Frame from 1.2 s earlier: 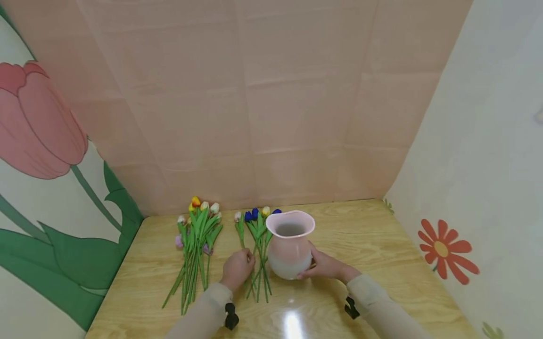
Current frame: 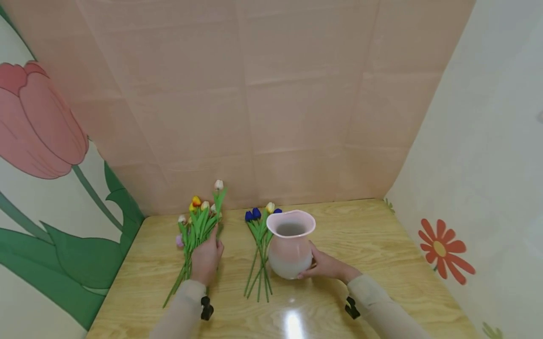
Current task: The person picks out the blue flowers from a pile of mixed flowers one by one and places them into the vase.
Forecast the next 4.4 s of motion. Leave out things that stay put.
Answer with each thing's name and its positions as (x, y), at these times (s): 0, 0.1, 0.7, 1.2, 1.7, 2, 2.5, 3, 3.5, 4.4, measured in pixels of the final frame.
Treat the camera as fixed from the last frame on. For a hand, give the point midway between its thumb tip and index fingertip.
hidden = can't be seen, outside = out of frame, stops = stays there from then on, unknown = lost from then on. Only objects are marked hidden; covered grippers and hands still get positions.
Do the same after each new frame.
pale pink tulip: (218, 209) (215, 212) (222, 232) stops
cream yellow tulip: (262, 231) (262, 231) (262, 231) (262, 231) (262, 231) (262, 231) (262, 231) (262, 231) (262, 232) (251, 210)
left hand: (232, 233) (230, 235) (232, 252) (234, 257) (255, 247) (263, 252) (269, 257) (270, 257) (267, 256) (262, 232)

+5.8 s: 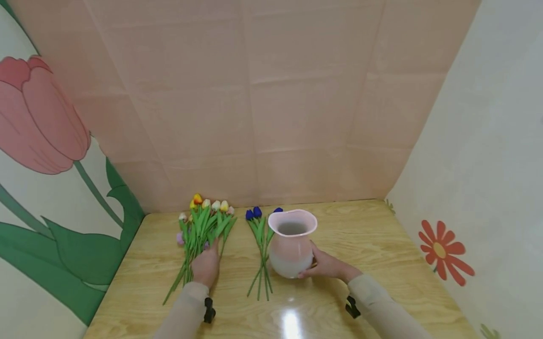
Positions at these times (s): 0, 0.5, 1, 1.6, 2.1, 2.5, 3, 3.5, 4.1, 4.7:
dark blue tulip: (257, 236) (257, 236) (257, 236) (257, 236) (257, 236) (257, 236) (257, 238) (246, 233) (255, 196) (280, 207)
left hand: (231, 245) (230, 252) (243, 245) (270, 249) (276, 255) (277, 259) (273, 259) (253, 247) (259, 223) (273, 234)

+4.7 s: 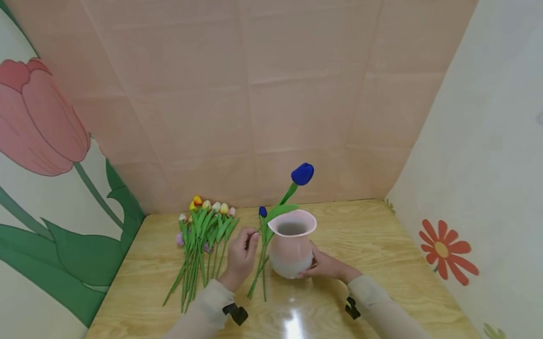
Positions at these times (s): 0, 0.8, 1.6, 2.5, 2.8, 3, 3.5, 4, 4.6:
dark blue tulip: (279, 207) (285, 218) (292, 225) (298, 248) (302, 250) (318, 246) (358, 228) (325, 212) (310, 219)
left hand: (272, 234) (280, 240) (286, 243) (272, 233) (261, 232) (260, 234) (262, 235) stops
right hand: (314, 255) (342, 232) (299, 234) (299, 253) (307, 257) (319, 252) (356, 223) (332, 211) (325, 207)

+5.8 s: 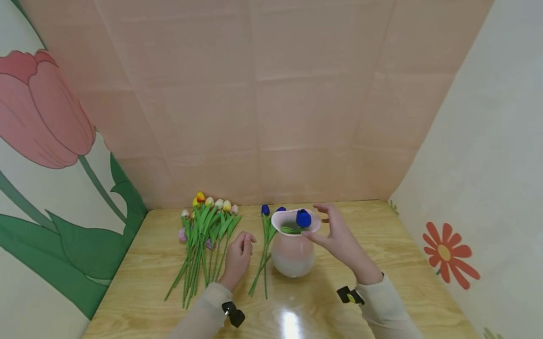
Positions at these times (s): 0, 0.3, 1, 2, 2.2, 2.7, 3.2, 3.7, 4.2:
dark blue tulip: (266, 234) (266, 234) (266, 234) (266, 234) (266, 234) (269, 234) (265, 234) (261, 215) (257, 198)
left hand: (266, 238) (266, 238) (265, 239) (278, 253) (280, 265) (283, 273) (272, 255) (266, 244) (263, 236)
right hand: (322, 219) (326, 223) (321, 257) stops

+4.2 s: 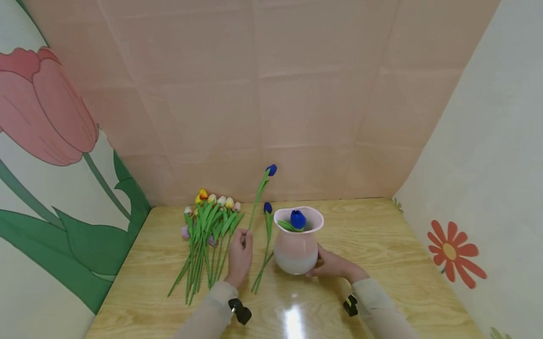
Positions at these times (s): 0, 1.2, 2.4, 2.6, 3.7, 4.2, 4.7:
dark blue tulip: (259, 196) (274, 197) (283, 206) (290, 210) (392, 219) (414, 207) (336, 205)
left hand: (265, 234) (271, 235) (279, 238) (281, 240) (274, 240) stops
right hand: (321, 257) (323, 256) (328, 210) (312, 212) (422, 217) (438, 203) (355, 198)

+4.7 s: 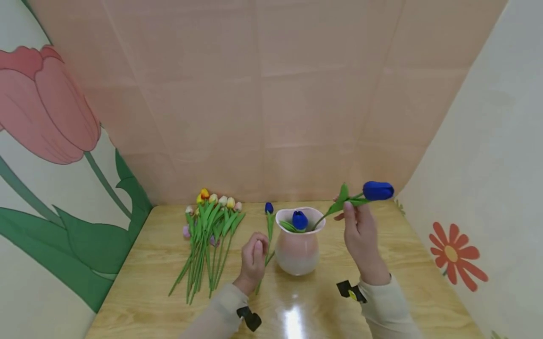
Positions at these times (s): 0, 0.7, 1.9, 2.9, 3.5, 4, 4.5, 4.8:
dark blue tulip: (338, 206) (314, 218) (300, 217) stops
pale blue-white tulip: hidden hidden hidden hidden hidden hidden (271, 222) (246, 204)
left hand: (278, 243) (279, 244) (280, 243) (283, 251) (285, 260) (287, 264) (281, 248) (262, 230)
right hand: (356, 200) (333, 212) (329, 235) (319, 252) (319, 252) unknown

